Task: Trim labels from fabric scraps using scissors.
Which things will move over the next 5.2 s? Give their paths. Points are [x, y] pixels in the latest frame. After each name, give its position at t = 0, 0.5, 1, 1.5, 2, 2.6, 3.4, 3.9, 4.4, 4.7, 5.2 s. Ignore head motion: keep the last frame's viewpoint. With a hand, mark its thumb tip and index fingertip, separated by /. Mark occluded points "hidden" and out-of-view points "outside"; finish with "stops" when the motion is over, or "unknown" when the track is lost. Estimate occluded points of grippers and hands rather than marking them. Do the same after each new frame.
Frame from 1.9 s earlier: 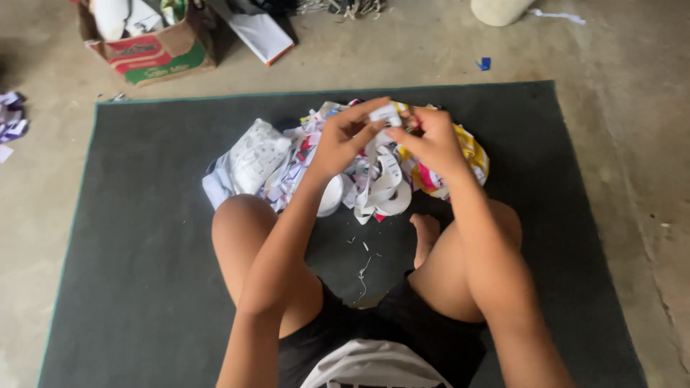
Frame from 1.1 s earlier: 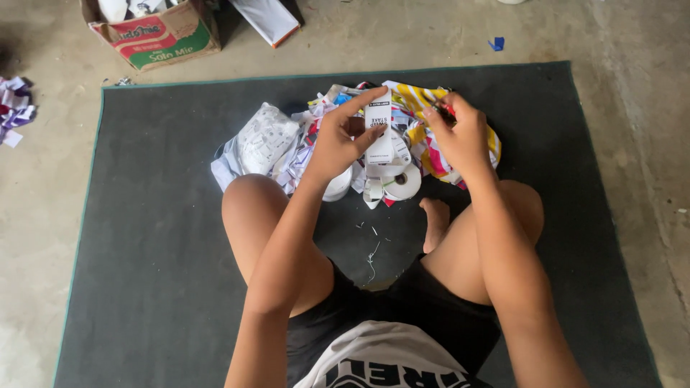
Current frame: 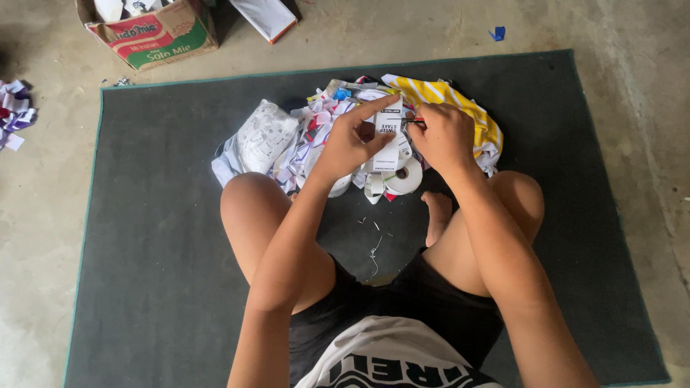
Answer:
red and green thread snips: [415, 121] [415, 121] [414, 120] [414, 121] [412, 123] [411, 121] [413, 121] [434, 97] [434, 99] [435, 99] [419, 119]
white printed label strip: [387, 131] [387, 132] [388, 132] [389, 132] [389, 133] [389, 132] [390, 115] [396, 118] [396, 126] [397, 126] [388, 126]
left hand: [393, 136]/[398, 96] [392, 137]/[398, 98] [392, 137]/[399, 98] [392, 137]/[398, 97] [393, 139]/[400, 100] [393, 139]/[401, 101] [390, 137]/[396, 98] [391, 140]/[400, 107] [365, 137]/[361, 112] [341, 151]/[337, 136] [374, 107]/[380, 99]
right hand: [416, 120]/[427, 128] [415, 120]/[427, 129] [414, 120]/[424, 126] [413, 121]/[423, 125] [411, 122]/[422, 129] [412, 123]/[419, 126] [412, 123]/[422, 126] [404, 114]/[417, 106] [409, 116]/[411, 109] [409, 119]/[411, 107] [398, 122]/[407, 130]

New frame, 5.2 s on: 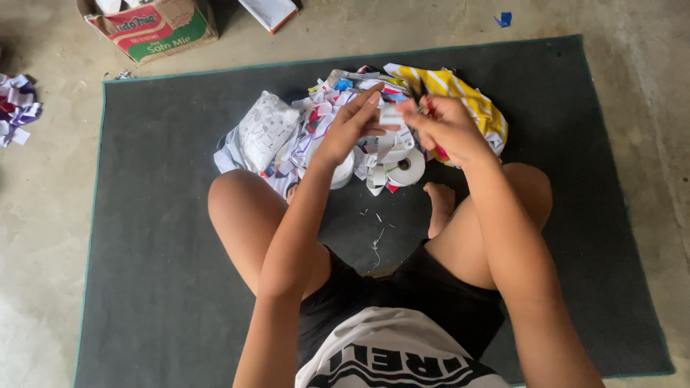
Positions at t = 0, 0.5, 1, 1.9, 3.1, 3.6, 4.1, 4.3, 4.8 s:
red and green thread snips: [424, 109] [436, 111] [440, 106] [440, 107] [420, 119] [420, 118] [418, 121] hidden hidden
white printed label strip: [391, 116] [383, 104] [386, 123] [382, 126] [397, 130] stops
left hand: [377, 97]/[383, 88] [389, 113]/[385, 78] [390, 105]/[397, 86] [389, 117]/[394, 90] [398, 133]/[400, 94] stops
right hand: [402, 112]/[411, 120] [442, 84]/[417, 124] [449, 78]/[425, 118] [445, 73]/[426, 121] [420, 101]/[429, 120] [424, 90]/[432, 128] [417, 95]/[428, 130] stops

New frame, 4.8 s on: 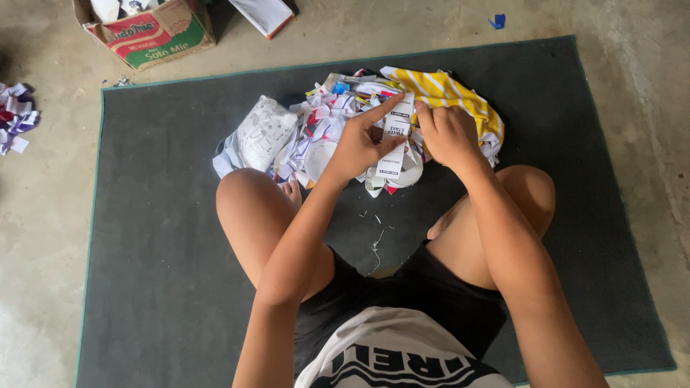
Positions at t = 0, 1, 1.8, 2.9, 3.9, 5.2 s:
white printed label strip: [396, 134] [394, 133] [394, 133] [396, 135] [400, 132] [397, 101]
left hand: [398, 138]/[400, 97] [396, 137]/[397, 97] [396, 137]/[396, 98] [401, 140]/[401, 97] [402, 143]/[402, 100] [397, 137]/[388, 82]

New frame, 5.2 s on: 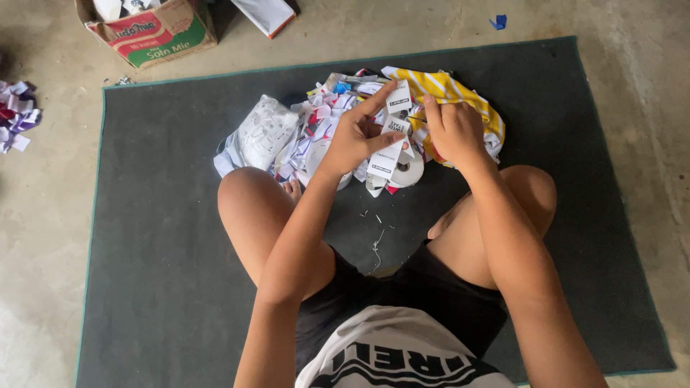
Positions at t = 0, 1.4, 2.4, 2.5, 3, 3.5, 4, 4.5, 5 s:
red and green thread snips: [418, 119] hidden hidden [434, 101] [453, 92] [437, 99] [423, 138] [438, 107] [421, 129]
white printed label strip: [399, 100] [409, 108] [406, 102] [409, 102] [416, 114] [409, 124] [390, 132] [378, 114] [384, 121]
left hand: [399, 137]/[390, 81] [413, 154]/[407, 91] [406, 142]/[399, 84] [407, 145]/[403, 93] [348, 145]/[329, 121] [367, 118]/[351, 119] [382, 103]/[363, 80] [383, 112]/[366, 69] [389, 124]/[371, 66]
right hand: [427, 98]/[438, 128] [421, 102]/[426, 120] [424, 87]/[422, 115] [410, 103]/[431, 117] [425, 102]/[430, 102] [411, 111]/[417, 109] [408, 158]/[414, 156] [431, 120]/[439, 116] [412, 138]/[409, 127]

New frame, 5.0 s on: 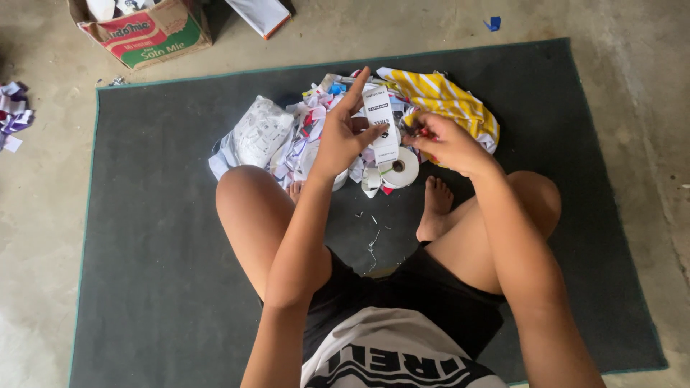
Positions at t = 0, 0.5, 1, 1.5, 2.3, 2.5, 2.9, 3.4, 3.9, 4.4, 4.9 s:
red and green thread snips: [417, 131] [422, 117] [434, 98] [415, 109] [407, 114] [405, 115] [405, 115] [406, 114] hidden hidden hidden
white printed label strip: [381, 124] [380, 124] [389, 124] [389, 126] [392, 130] stops
left hand: [385, 126]/[367, 69] [381, 128]/[363, 71] [392, 136]/[374, 77] [393, 135]/[375, 73] [391, 136]/[385, 90] [391, 137]/[384, 91] [394, 136]/[387, 87] stops
right hand: [408, 140]/[405, 130] [411, 129]/[411, 122] [415, 105]/[419, 92] [411, 106]/[421, 112] [407, 120]/[410, 116] [408, 119]/[410, 116] [409, 118]/[412, 115] [408, 116]/[411, 115] [408, 118]/[412, 114] stops

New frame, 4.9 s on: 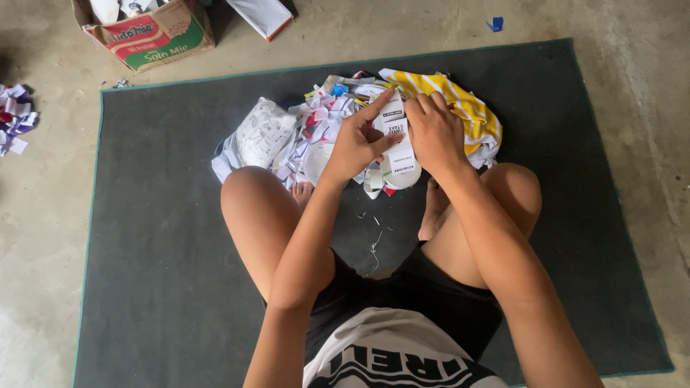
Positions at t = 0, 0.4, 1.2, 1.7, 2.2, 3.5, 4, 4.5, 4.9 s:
red and green thread snips: hidden hidden hidden hidden hidden [426, 106] [428, 108] [426, 116] [428, 120]
white printed label strip: [396, 131] [396, 131] [396, 132] [394, 113] [393, 108] [391, 114] [398, 125] [396, 130] [394, 121]
left hand: [399, 139]/[392, 89] [397, 139]/[392, 89] [396, 139]/[391, 88] [397, 141]/[389, 86] [395, 142]/[388, 86] [396, 143]/[393, 90] [339, 160]/[331, 146] [355, 134]/[343, 127] [385, 119]/[378, 95]
right hand: [414, 119]/[414, 119] [413, 120]/[413, 120] [410, 119]/[412, 120] [409, 114]/[414, 117] [412, 106]/[416, 116] [403, 114]/[406, 116] [408, 115]/[412, 111] [406, 122]/[412, 117] [404, 129]/[409, 127]

